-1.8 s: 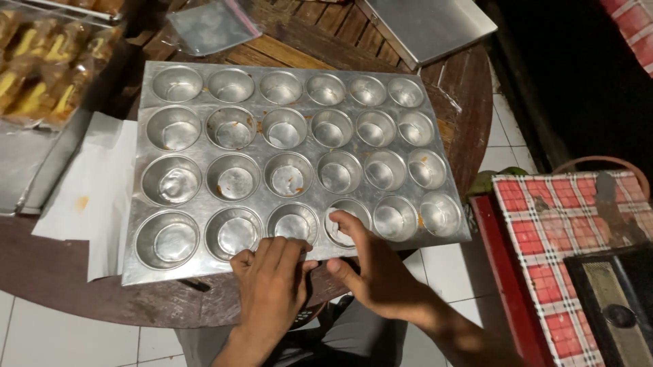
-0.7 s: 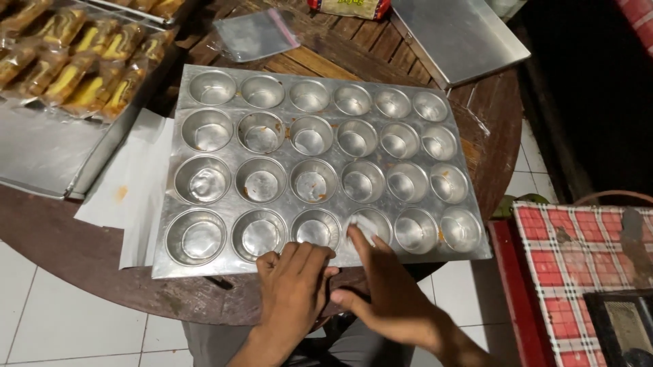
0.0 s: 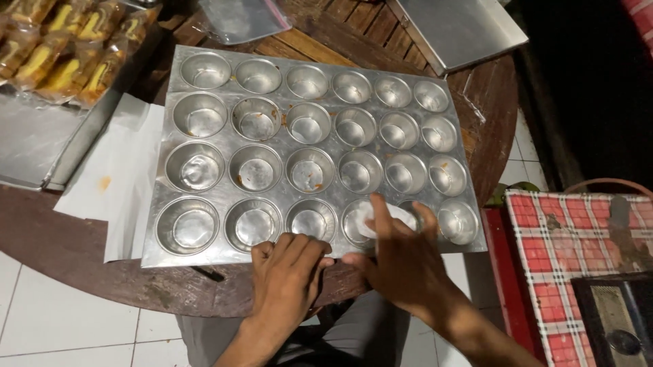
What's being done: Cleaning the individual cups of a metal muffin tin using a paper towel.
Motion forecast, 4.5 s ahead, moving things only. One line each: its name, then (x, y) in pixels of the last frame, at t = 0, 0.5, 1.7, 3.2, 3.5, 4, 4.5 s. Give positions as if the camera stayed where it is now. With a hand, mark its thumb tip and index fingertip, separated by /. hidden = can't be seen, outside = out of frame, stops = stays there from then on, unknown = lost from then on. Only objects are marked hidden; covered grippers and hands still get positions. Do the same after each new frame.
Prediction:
crumpled white paper towel: (377, 219) (372, 215) (398, 253) (367, 216) (372, 214) (369, 219) (366, 220)
left hand: (325, 260)/(325, 254) (320, 260)/(325, 253) (324, 268)/(318, 265) (320, 259)/(317, 250) (310, 267)/(319, 251) (314, 266)/(317, 251) (311, 271)/(319, 248)
right hand: (337, 265)/(367, 203) (337, 272)/(354, 208) (408, 255)/(412, 226) (322, 282)/(348, 220) (350, 278)/(362, 216) (335, 273)/(353, 209) (358, 284)/(363, 233)

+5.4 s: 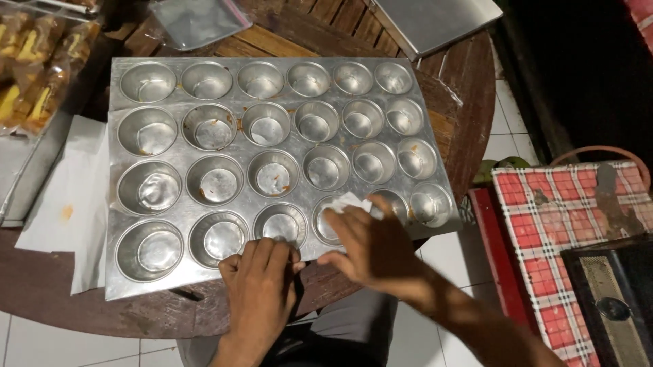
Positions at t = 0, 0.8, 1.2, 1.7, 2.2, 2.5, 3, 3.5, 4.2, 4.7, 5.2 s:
crumpled white paper towel: (345, 209) (341, 209) (342, 213) (327, 223) (341, 214) (338, 210) (337, 221) (339, 206) (337, 228) (347, 248) (327, 261)
left hand: (294, 270)/(291, 260) (288, 276)/(290, 258) (286, 279)/(292, 260) (287, 277)/(295, 263) (284, 283)/(296, 250) (288, 277)/(297, 247) (286, 280)/(297, 243) (295, 268)/(296, 246) (293, 273)/(299, 250) (322, 277)/(312, 253) (307, 261)/(297, 263)
right hand: (318, 265)/(326, 216) (314, 263)/(320, 214) (333, 269)/(336, 221) (319, 271)/(326, 212) (332, 274)/(343, 229) (341, 278)/(331, 220) (333, 239)/(327, 206) (352, 212)/(338, 214) (345, 254)/(350, 240) (365, 235)/(369, 220) (355, 242)/(365, 228)

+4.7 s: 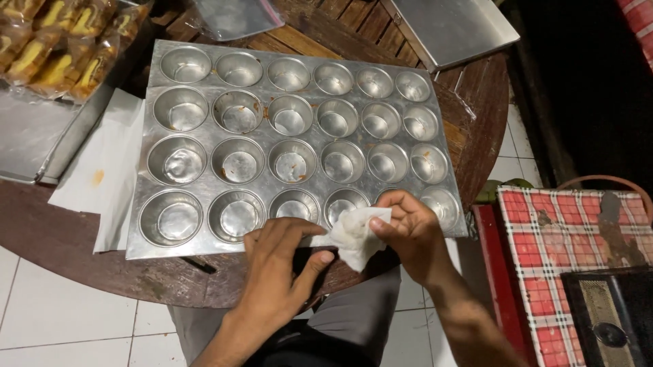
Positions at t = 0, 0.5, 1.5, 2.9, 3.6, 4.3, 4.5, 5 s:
crumpled white paper towel: (355, 234) (336, 241) (316, 242) (320, 255) (336, 276) (351, 212) (350, 226) (354, 207)
left hand: (330, 254)/(322, 233) (319, 239)/(309, 240) (318, 252)/(312, 227) (309, 260)/(297, 259) (332, 266)/(325, 254) (314, 245)/(309, 223) stops
right hand: (373, 223)/(378, 211) (364, 228)/(373, 216) (335, 262)/(330, 253) (336, 264)/(331, 219) (343, 260)/(338, 245) (333, 241)/(328, 212) (335, 255)/(330, 224) (340, 259)/(345, 226)

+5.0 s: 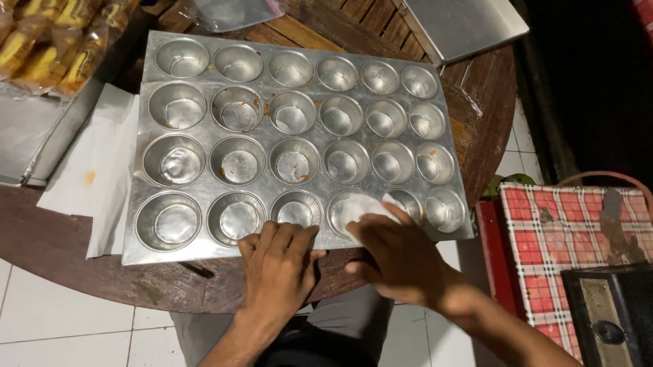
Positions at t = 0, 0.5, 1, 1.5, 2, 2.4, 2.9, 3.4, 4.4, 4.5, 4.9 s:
crumpled white paper towel: (361, 212) (365, 211) (374, 207) (362, 208) (368, 206) (356, 207) (464, 206) (482, 206) (416, 208) (410, 213) (409, 217)
left hand: (315, 254)/(314, 230) (320, 253)/(317, 229) (321, 255)/(317, 231) (319, 255)/(317, 229) (322, 251)/(317, 229) (324, 250)/(316, 229) (312, 258)/(311, 230) (344, 251)/(338, 228) stops
right hand: (347, 268)/(350, 231) (347, 278)/(357, 223) (348, 273)/(352, 213) (336, 272)/(343, 218) (341, 264)/(349, 214) (325, 272)/(333, 217) (477, 208)/(483, 186) (506, 215)/(501, 206) (410, 223)/(400, 223) (413, 231)/(404, 226) (425, 217)/(411, 199)

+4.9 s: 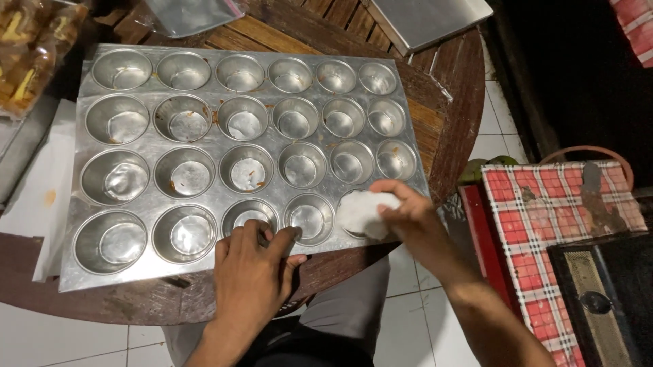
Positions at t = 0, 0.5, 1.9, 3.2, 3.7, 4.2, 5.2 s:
crumpled white paper towel: (365, 213) (360, 205) (335, 209) (406, 245) (434, 256) (424, 270) (392, 305)
left hand: (302, 255)/(294, 234) (303, 254)/(294, 232) (308, 250)/(296, 230) (307, 252)/(296, 228) (307, 250)/(295, 223) (331, 273)/(323, 249) (385, 310)/(383, 302)
right hand: (378, 212)/(369, 194) (374, 227)/(357, 210) (320, 268)/(322, 227) (416, 259)/(402, 252) (451, 253)/(445, 252) (451, 265)/(438, 253) (403, 311)/(381, 288)

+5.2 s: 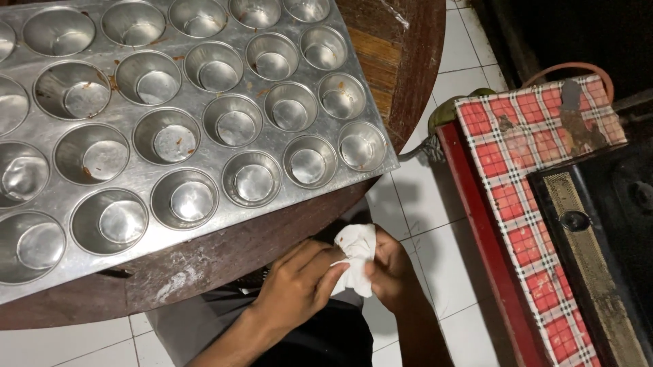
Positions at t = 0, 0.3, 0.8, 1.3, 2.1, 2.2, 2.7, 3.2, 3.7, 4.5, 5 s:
crumpled white paper towel: (354, 258) (335, 275) (284, 259) (287, 268) (292, 266) (301, 273) (315, 286) (326, 294) (325, 293) (313, 278) (317, 275)
left hand: (345, 265)/(343, 257) (320, 264)/(321, 265) (282, 287)/(280, 286) (256, 262)/(267, 258) (308, 256)/(296, 246) (311, 266)/(300, 262) (311, 265)/(306, 263) (325, 284)/(315, 279) (321, 279)/(319, 281) (313, 269)/(310, 275) (310, 269)/(306, 275)
right hand: (366, 263)/(346, 242) (361, 269)/(363, 254) (302, 247)/(299, 242) (301, 251)/(294, 234) (290, 275)/(295, 251) (295, 265)/(298, 250) (302, 277)/(304, 257) (334, 274)/(338, 267) (325, 296)/(334, 283) (316, 293)/(327, 266) (324, 287)/(329, 266)

